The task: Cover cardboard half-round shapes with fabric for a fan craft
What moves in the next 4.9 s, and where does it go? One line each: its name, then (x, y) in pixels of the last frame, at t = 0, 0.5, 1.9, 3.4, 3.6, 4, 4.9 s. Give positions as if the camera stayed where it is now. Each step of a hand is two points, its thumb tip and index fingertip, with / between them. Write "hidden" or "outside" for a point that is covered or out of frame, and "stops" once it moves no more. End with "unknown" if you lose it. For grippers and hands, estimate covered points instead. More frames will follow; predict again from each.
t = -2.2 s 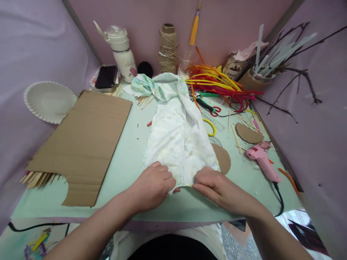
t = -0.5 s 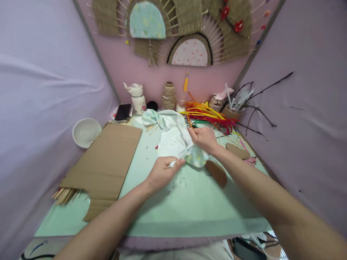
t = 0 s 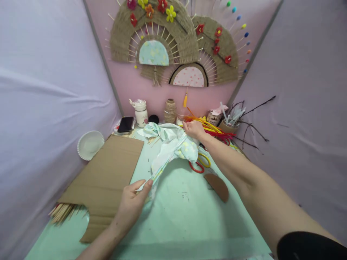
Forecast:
pale green floral fabric: (172, 147) (168, 140) (178, 169) (180, 171) (179, 172) (177, 169) (184, 173)
left hand: (151, 177)/(143, 194) (146, 142)/(137, 150) (168, 157)/(167, 154) (184, 253)/(182, 246) (167, 212)/(166, 200) (140, 184)/(139, 184) (165, 223)/(165, 229)
right hand: (182, 121)/(185, 127) (188, 107)/(192, 119) (188, 156)/(191, 150) (206, 200)/(209, 189) (202, 194)/(205, 186) (198, 204)/(195, 204) (227, 219)/(216, 204)

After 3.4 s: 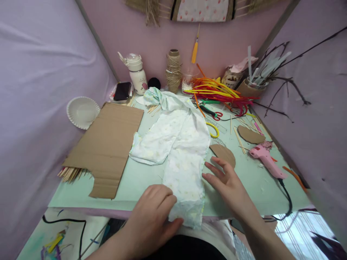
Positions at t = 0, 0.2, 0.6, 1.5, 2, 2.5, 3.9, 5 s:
pale green floral fabric: (180, 141) (179, 142) (178, 139) (185, 144) (183, 144) (172, 145) (172, 148) (169, 149)
left hand: (179, 214)/(177, 208) (163, 179)/(163, 169) (136, 153)/(136, 153) (162, 188)/(162, 193) (181, 182)/(185, 172) (144, 157)/(155, 157) (157, 179)/(165, 168) (155, 187)/(154, 168)
right hand: (207, 171)/(212, 161) (203, 165)/(207, 157) (198, 175)/(194, 174) (228, 190)/(218, 174) (227, 182)/(216, 158) (146, 199)/(147, 169) (183, 128)/(178, 128) (196, 170)/(193, 162)

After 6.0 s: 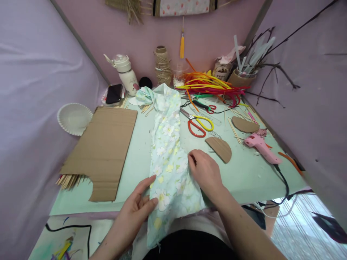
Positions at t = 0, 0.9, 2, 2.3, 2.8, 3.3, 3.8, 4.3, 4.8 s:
pale green floral fabric: (168, 148) (169, 147) (171, 146) (174, 135) (173, 132) (175, 149) (178, 148) (181, 155) (176, 138)
left hand: (159, 194)/(155, 176) (167, 189)/(166, 175) (158, 146)/(156, 149) (159, 124)/(157, 123) (160, 127)/(154, 116) (187, 136)/(186, 137) (183, 134)/(186, 136) (194, 138)/(195, 140) (159, 144)/(160, 144)
right hand: (191, 156)/(190, 161) (189, 174)/(190, 173) (192, 156)/(189, 160) (196, 144)/(193, 145) (188, 161)/(186, 149) (196, 156)/(195, 150) (190, 154)/(192, 144) (202, 184)/(209, 194) (177, 195)/(178, 189)

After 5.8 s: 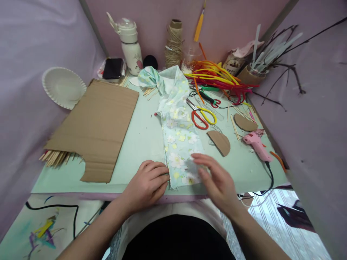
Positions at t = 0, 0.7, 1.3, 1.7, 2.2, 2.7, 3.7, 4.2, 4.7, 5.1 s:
pale green floral fabric: (178, 130) (174, 140) (171, 134) (169, 134) (172, 134) (176, 132) (176, 133) (178, 136) (172, 132) (174, 134)
left hand: (167, 181)/(172, 180) (162, 191)/(163, 195) (161, 190)/(158, 195) (155, 193)/(159, 195) (155, 193)/(165, 191) (158, 185)/(169, 185) (158, 185)/(168, 185) (165, 179)/(173, 173) (172, 166)/(164, 147) (161, 126)/(154, 131)
right hand: (200, 170)/(193, 163) (162, 118)/(156, 118) (162, 103)/(161, 105) (163, 101)/(158, 99) (204, 177)/(197, 172) (194, 181)/(196, 177) (196, 180)/(204, 183) (207, 171)/(203, 170) (180, 162)/(181, 145) (189, 125)/(187, 124)

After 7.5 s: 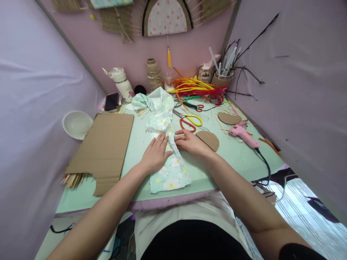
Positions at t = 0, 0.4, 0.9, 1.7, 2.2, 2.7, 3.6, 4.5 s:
pale green floral fabric: (164, 130) (164, 129) (164, 130) (167, 134) (167, 134) (165, 137) (164, 141) (162, 139)
brown cardboard half-round: (209, 139) (209, 139) (209, 139) (209, 139) (209, 139) (209, 139) (209, 139) (184, 151)
left hand: (171, 150)/(168, 137) (170, 151)/(166, 137) (168, 152)/(167, 136) (173, 152)/(166, 136) (173, 152)/(166, 137) (165, 162)/(164, 145) (170, 182)/(165, 158) (159, 184)/(154, 158)
right hand: (176, 141)/(175, 134) (174, 154)/(171, 132) (176, 149)/(173, 133) (181, 139)/(178, 132) (180, 154)/(174, 146) (169, 181)/(172, 156) (187, 169)/(189, 174) (185, 159)/(188, 141)

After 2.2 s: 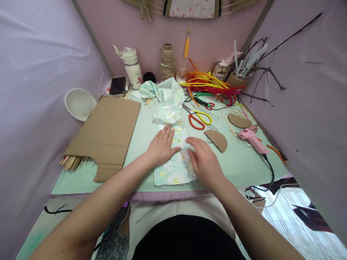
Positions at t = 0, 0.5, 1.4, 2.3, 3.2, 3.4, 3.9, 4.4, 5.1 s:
brown cardboard half-round: (217, 139) (217, 139) (217, 139) (195, 147) (174, 163) stops
left hand: (180, 146)/(173, 130) (172, 155)/(171, 139) (174, 176)/(170, 152) (164, 177)/(161, 150) (169, 178)/(172, 159) (174, 174)/(180, 164) (168, 172)/(180, 165) (161, 165)/(171, 159) (163, 169)/(172, 166)
right hand: (190, 149)/(184, 140) (173, 176)/(178, 151) (194, 165)/(196, 171) (195, 155)/(200, 137) (190, 168)/(185, 150) (197, 172)/(191, 159) (195, 183)/(188, 174) (194, 179)/(189, 175) (199, 176)/(199, 182)

